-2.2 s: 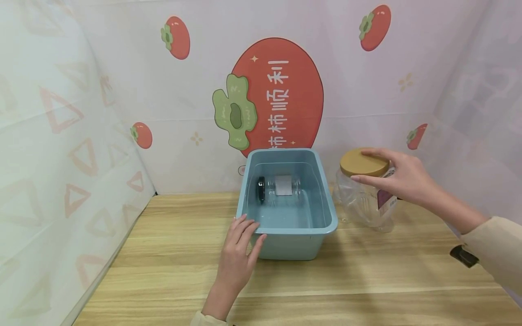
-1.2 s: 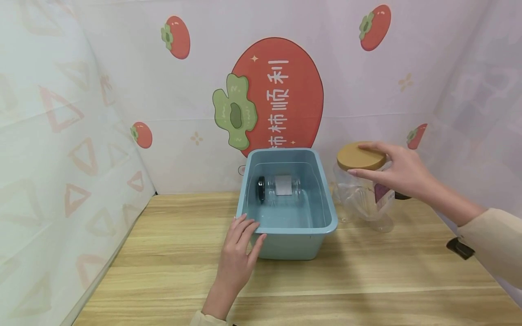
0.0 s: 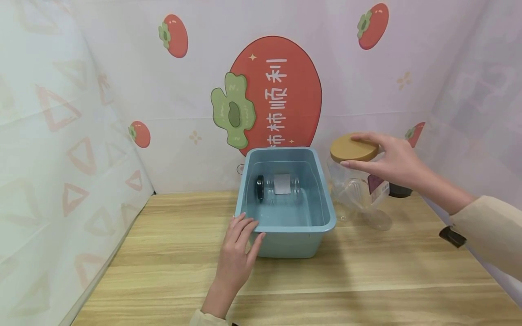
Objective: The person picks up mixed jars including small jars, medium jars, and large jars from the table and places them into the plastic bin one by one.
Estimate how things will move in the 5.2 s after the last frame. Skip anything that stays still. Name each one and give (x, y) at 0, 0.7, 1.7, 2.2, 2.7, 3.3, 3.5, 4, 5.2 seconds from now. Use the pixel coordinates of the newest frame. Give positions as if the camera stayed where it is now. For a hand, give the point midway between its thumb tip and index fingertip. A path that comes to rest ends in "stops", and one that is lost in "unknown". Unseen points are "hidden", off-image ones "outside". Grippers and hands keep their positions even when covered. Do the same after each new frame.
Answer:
large clear jar with gold lid and purple label: (357, 173) (356, 169) (355, 166) (352, 163) (349, 161) (344, 158) (341, 158) (337, 160) (326, 161)
right hand: (350, 151) (348, 147) (345, 142) (343, 140) (338, 138) (332, 136) (330, 136) (325, 137) (312, 140)

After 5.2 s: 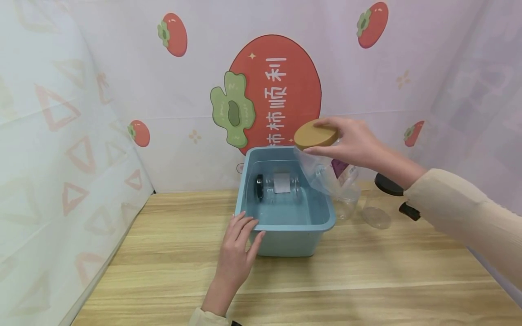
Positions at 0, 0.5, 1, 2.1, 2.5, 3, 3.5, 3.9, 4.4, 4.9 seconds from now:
large clear jar with gold lid and purple label: (325, 159) (319, 161) (312, 162) (305, 167) (300, 169) (297, 171) (293, 174) (291, 177) (289, 179) (288, 182)
right hand: (311, 138) (304, 140) (298, 143) (289, 148) (284, 151) (280, 154) (276, 158) (273, 160) (269, 163) (269, 167)

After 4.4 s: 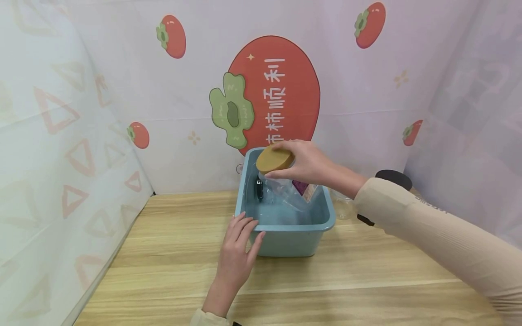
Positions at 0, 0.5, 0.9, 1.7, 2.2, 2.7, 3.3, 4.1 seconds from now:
large clear jar with gold lid and purple label: (289, 179) (288, 182) (287, 184) (283, 207) stops
right hand: (269, 163) (268, 167) (267, 170) (270, 170) (279, 169) (284, 169) (289, 169) (298, 167)

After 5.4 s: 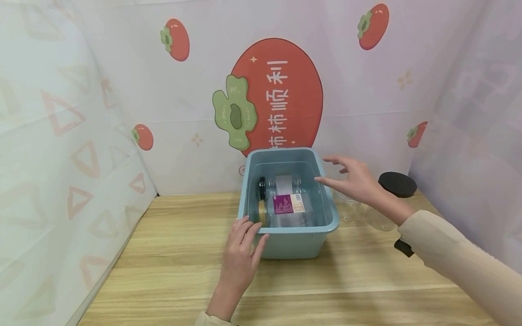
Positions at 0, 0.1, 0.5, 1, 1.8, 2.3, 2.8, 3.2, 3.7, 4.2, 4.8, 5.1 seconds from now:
right hand: (321, 170) (322, 170) (326, 168) (331, 167) (339, 167) (345, 169) (348, 172) (350, 174) (352, 177) (355, 180) (357, 182) (360, 182)

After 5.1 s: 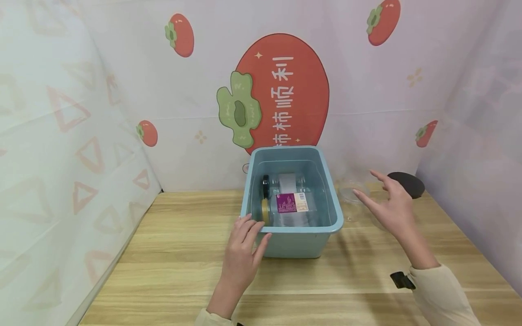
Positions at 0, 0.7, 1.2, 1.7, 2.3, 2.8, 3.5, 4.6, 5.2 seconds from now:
right hand: (366, 183) (373, 185) (379, 186) (387, 187) (395, 187) (401, 187) (405, 187) (406, 185) (402, 183)

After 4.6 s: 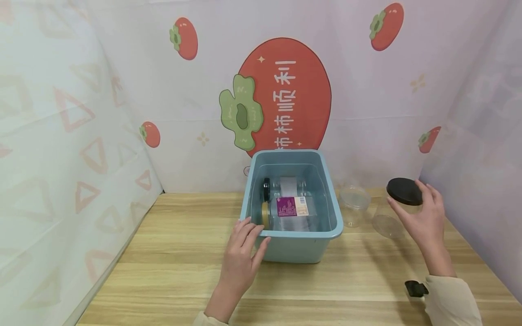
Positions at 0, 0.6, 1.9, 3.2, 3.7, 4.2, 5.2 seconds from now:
right hand: (407, 191) (404, 188) (402, 192) (402, 192) (400, 191) (400, 190) (398, 185)

